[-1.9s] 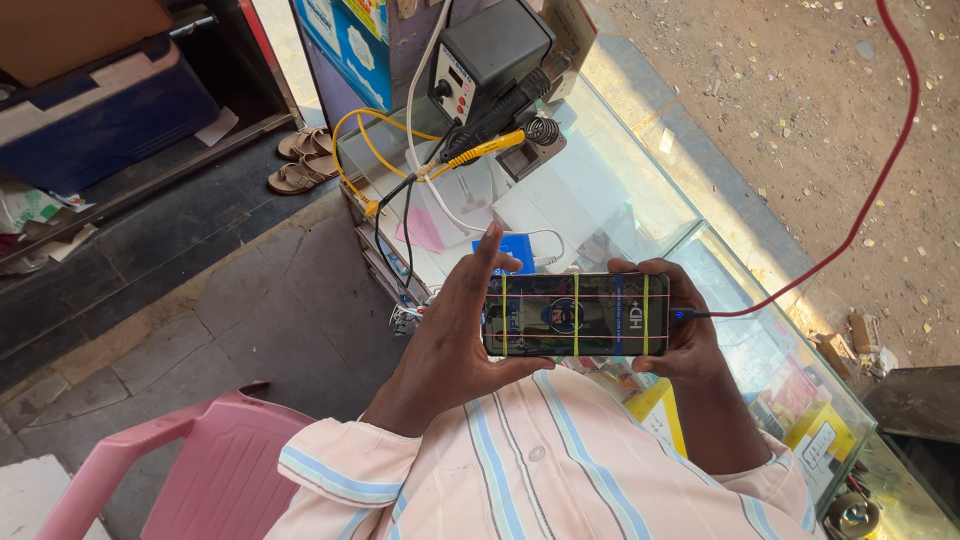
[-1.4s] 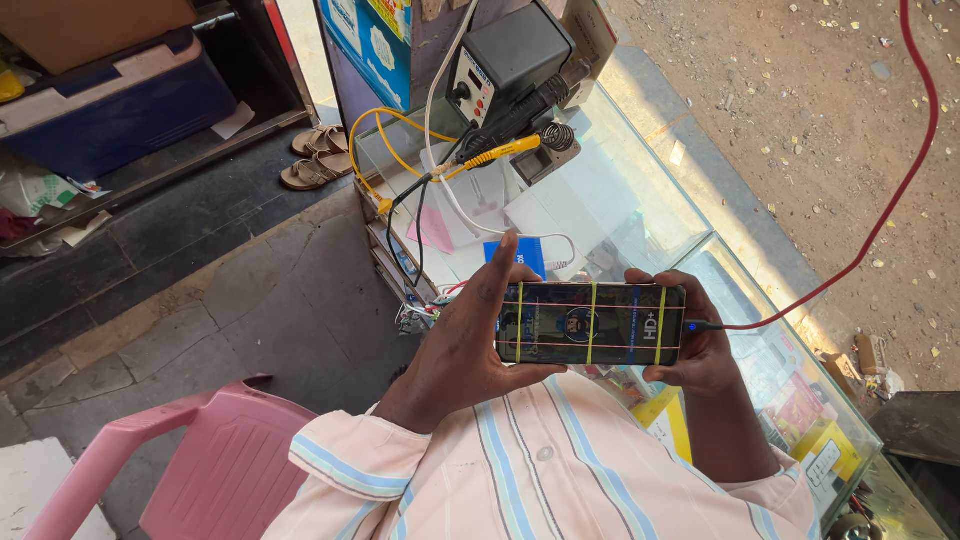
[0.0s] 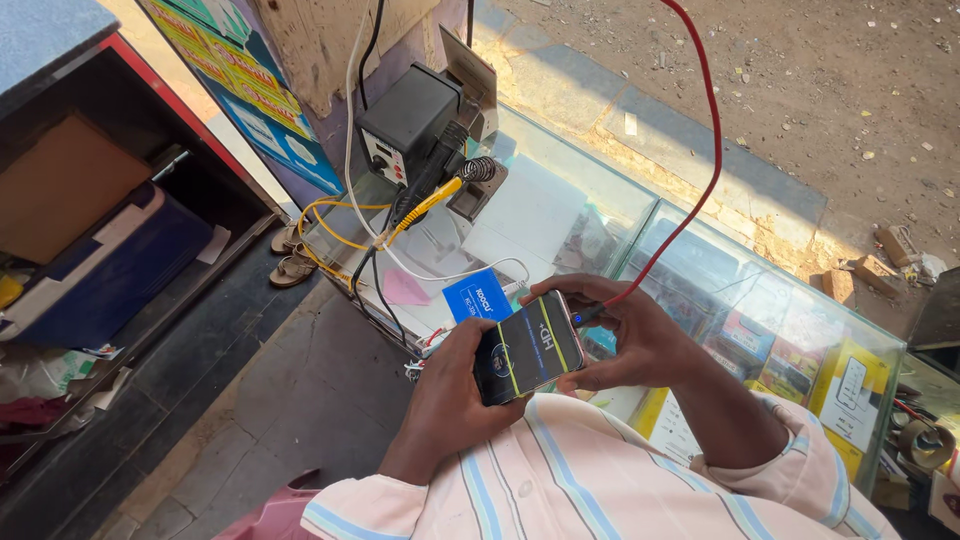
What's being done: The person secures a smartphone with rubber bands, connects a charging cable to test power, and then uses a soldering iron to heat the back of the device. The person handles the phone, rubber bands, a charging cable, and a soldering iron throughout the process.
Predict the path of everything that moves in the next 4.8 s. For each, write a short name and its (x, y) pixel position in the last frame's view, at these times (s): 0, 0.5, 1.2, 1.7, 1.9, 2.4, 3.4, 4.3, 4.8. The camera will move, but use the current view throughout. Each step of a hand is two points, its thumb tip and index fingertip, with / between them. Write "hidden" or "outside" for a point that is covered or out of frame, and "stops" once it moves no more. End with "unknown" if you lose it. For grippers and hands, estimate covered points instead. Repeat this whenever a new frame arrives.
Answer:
smartphone with rubber bands: (528, 348) (506, 359) (511, 355) (506, 352) (516, 353) (513, 354) (490, 383) (435, 440) (446, 450)
red charging cable: (717, 165) (653, 154) (648, 151) (623, 145) (674, 159) (724, 178) (801, 197) (599, 241) (586, 249)
left hand: (528, 394)/(498, 327) (523, 411)/(523, 358) (507, 410)/(527, 377) (518, 400)/(524, 353) (527, 397)/(514, 350) (513, 393)/(488, 328) (500, 410)/(481, 350) (465, 453)/(442, 406) (475, 461)/(445, 412)
right hand: (568, 394)/(538, 289) (555, 329)/(544, 309) (554, 304)/(549, 296) (553, 296)/(545, 281) (567, 327)/(559, 299) (572, 337)/(569, 315) (612, 330)/(606, 315) (498, 410)/(483, 397) (505, 422)/(489, 414)

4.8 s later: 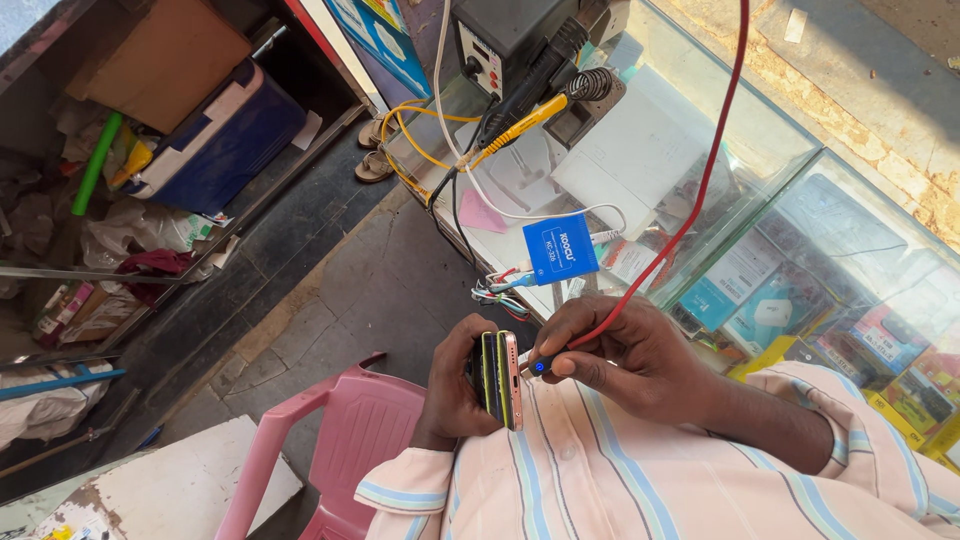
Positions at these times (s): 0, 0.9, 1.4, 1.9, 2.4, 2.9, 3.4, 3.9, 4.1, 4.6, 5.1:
smartphone with rubber bands: (495, 380) (519, 377) (523, 377) (569, 343) (585, 372) (584, 370) stops
red charging cable: (702, 192) (801, 208) (817, 189) (930, 145) (945, 151) (930, 142) (923, 154) (904, 154) (902, 145) (876, 143) (878, 150)
left hand: (522, 395)/(499, 342) (524, 407)/(486, 346) (526, 409)/(487, 345) (552, 391)/(526, 310) (430, 329)/(532, 306) (426, 336)/(545, 320) (435, 331)/(552, 326) (477, 320)/(559, 332) (485, 320)/(561, 333) (504, 296)/(587, 321) (530, 354)/(566, 335)
right hand: (566, 367)/(548, 356) (606, 381)/(600, 365) (609, 376)/(607, 357) (615, 402)/(606, 277) (671, 403)/(661, 289) (667, 397)/(660, 293) (677, 397)/(664, 294) (674, 397)/(655, 292) (675, 393)/(656, 288) (679, 387)/(647, 283) (676, 384)/(650, 281)

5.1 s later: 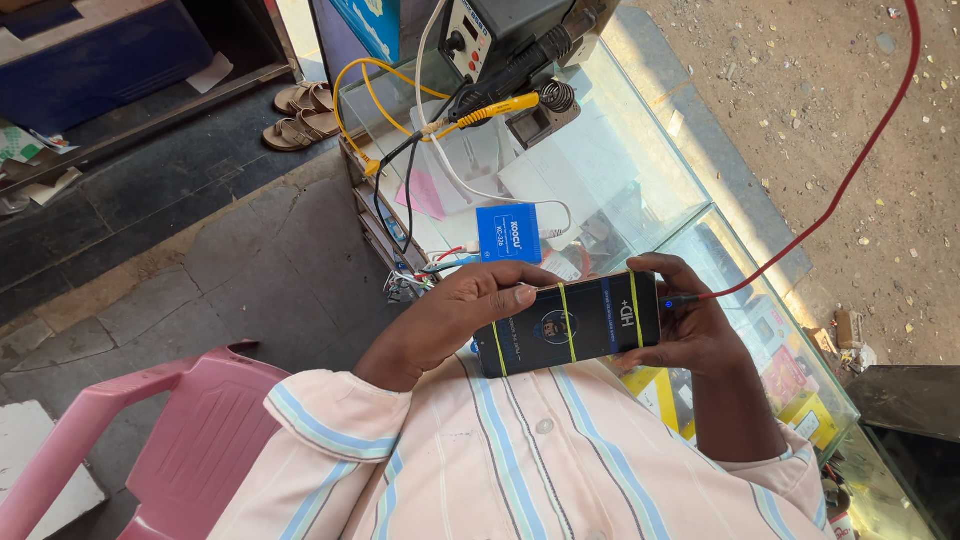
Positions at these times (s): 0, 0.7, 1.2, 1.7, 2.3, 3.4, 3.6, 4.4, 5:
smartphone with rubber bands: (567, 324) (567, 331) (564, 320) (626, 258) (656, 269) (649, 339) (713, 383) outside outside
red charging cable: (849, 177) (870, 188) (844, 199) (817, 88) (728, 182) hidden hidden outside outside
left hand: (532, 294)/(557, 292) (498, 281)/(544, 300) (543, 260)/(588, 320) (637, 201)/(664, 256) (650, 257)/(690, 284) (672, 297)/(684, 347) (736, 348)/(760, 361) outside/(926, 468) outside/(942, 462)
right hand: (639, 360)/(634, 263) (637, 372)/(638, 275) (637, 359)/(622, 262) (722, 320)/(764, 268) outside outside outside outside outside/(871, 535)

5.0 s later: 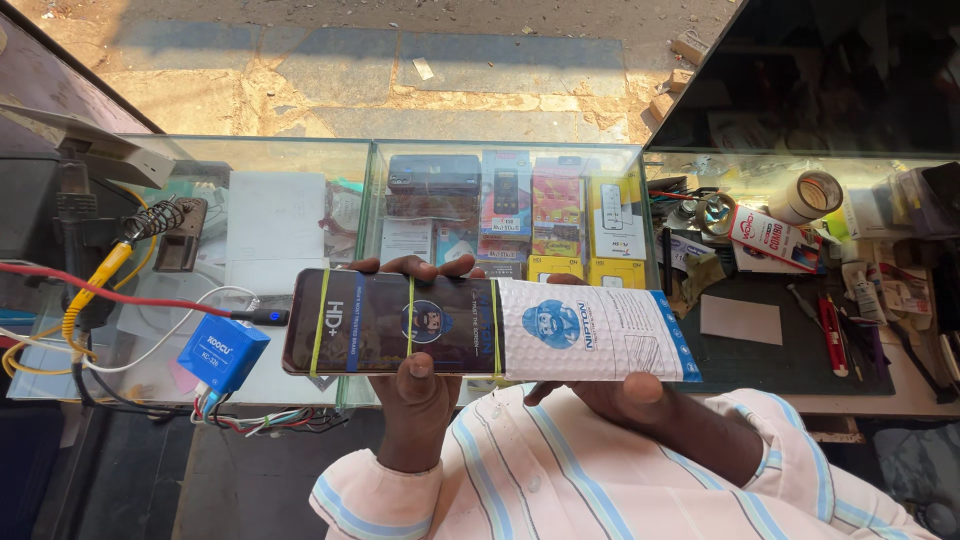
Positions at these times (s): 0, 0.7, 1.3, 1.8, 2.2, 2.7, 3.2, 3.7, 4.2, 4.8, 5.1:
smartphone with rubber bands: (396, 324) (415, 331) (429, 341) (444, 335) (412, 337) (356, 343) (381, 338) (371, 336) (383, 335) (420, 333) (394, 337)
red charging cable: (127, 299) (166, 330) (205, 331) hidden hidden hidden hidden hidden hidden (225, 290) (167, 302)
white and blue bubble sleeve: (593, 332) (602, 317) (585, 335) (577, 353) (569, 353) (626, 323) (700, 272) (685, 286) stops
red and white COMBO pouch: (773, 237) (773, 237) (773, 237) (773, 237) (773, 237) (773, 237) (773, 237) (750, 233) (801, 224) (652, 281) (574, 317)
left hand: (425, 359)/(374, 259) (464, 359)/(387, 271) (490, 365)/(408, 274) (503, 379)/(435, 283) (460, 389)/(427, 293) (329, 286)/(368, 303) (325, 259)/(377, 297) (339, 288)/(390, 309) (358, 283)/(411, 299) (450, 353)/(393, 263) (419, 367)/(368, 273)
right hand: (647, 379)/(551, 282) (654, 402)/(568, 257) (643, 394)/(598, 281) (599, 423)/(570, 306) (589, 411)/(558, 304) (635, 379)/(625, 284) (699, 277)/(741, 261) (738, 272)/(769, 213) (777, 238)/(785, 214) (643, 324)/(624, 233) (576, 367)/(564, 277)

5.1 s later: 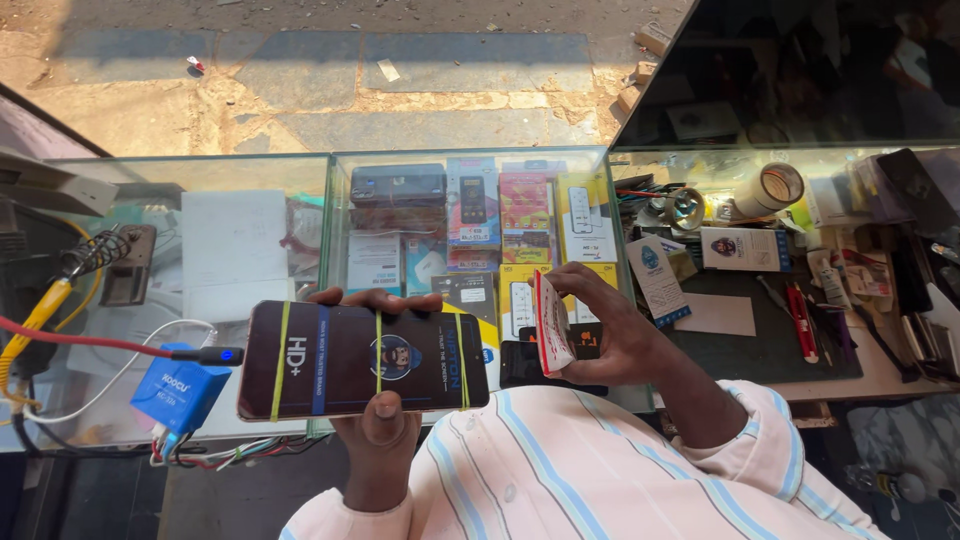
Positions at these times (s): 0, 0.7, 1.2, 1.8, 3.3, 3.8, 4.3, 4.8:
smartphone with rubber bands: (363, 360) (390, 363) (370, 362) (387, 355) (430, 366) (435, 357) (410, 354) (409, 354)
red charging cable: (105, 342) (112, 301) (98, 321) (110, 328) (136, 346) (143, 299) (114, 311) (107, 311)
red and white COMBO pouch: (552, 324) (515, 364) (523, 362) (517, 364) (502, 362) (497, 362) (469, 356) (460, 355)
left hand: (389, 393)/(335, 292) (416, 398)/(377, 293) (387, 402)/(350, 293) (427, 377)/(363, 288) (476, 404)/(406, 305) (477, 440)/(413, 293) (326, 388)/(376, 299) (338, 392)/(384, 301)
right hand: (558, 372)/(542, 282) (525, 432)/(488, 312) (519, 420)/(489, 314) (520, 436)/(488, 296) (518, 424)/(485, 308) (505, 414)/(477, 312) (471, 414)/(450, 306) (455, 403)/(445, 311)

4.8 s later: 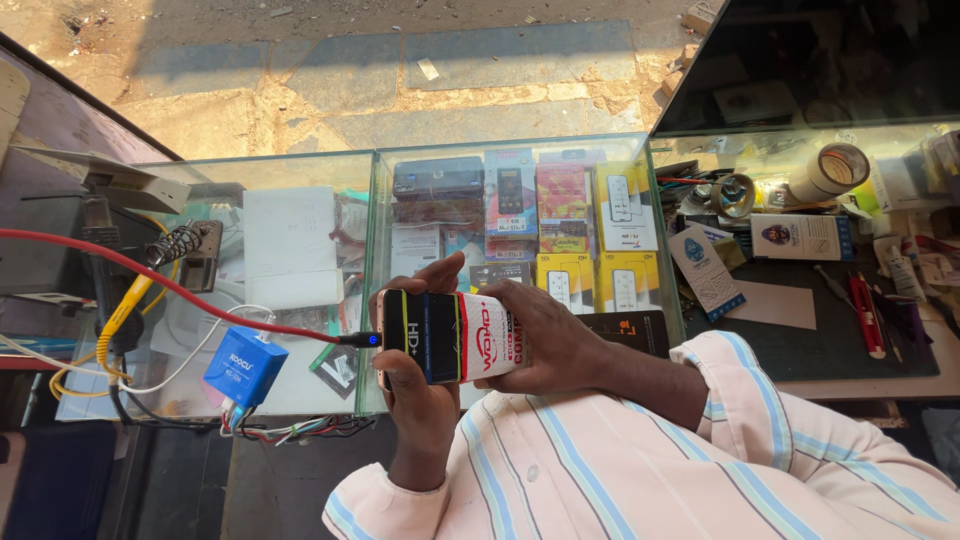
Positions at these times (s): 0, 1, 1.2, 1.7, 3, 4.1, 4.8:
smartphone with rubber bands: (444, 336) (384, 328) (392, 332) (407, 331) (410, 332) (331, 330) (246, 306)
red charging cable: (180, 288) (122, 308) (132, 266) (144, 245) (147, 260) (22, 226) outside
red and white COMBO pouch: (494, 336) (463, 329) (465, 346) (463, 342) (448, 336) (350, 336) (259, 315)
left hand: (379, 365)/(421, 284) (266, 373)/(359, 281) (254, 371)/(352, 269) (315, 337)/(379, 271) (354, 341)/(371, 261) (298, 337)/(275, 262) (205, 312)/(241, 266)
right hand: (489, 386)/(478, 297) (510, 395)/(492, 279) (510, 345)/(486, 317) (506, 338)/(488, 320) (459, 378)/(441, 293) (360, 382)/(346, 276) (280, 361)/(264, 264)

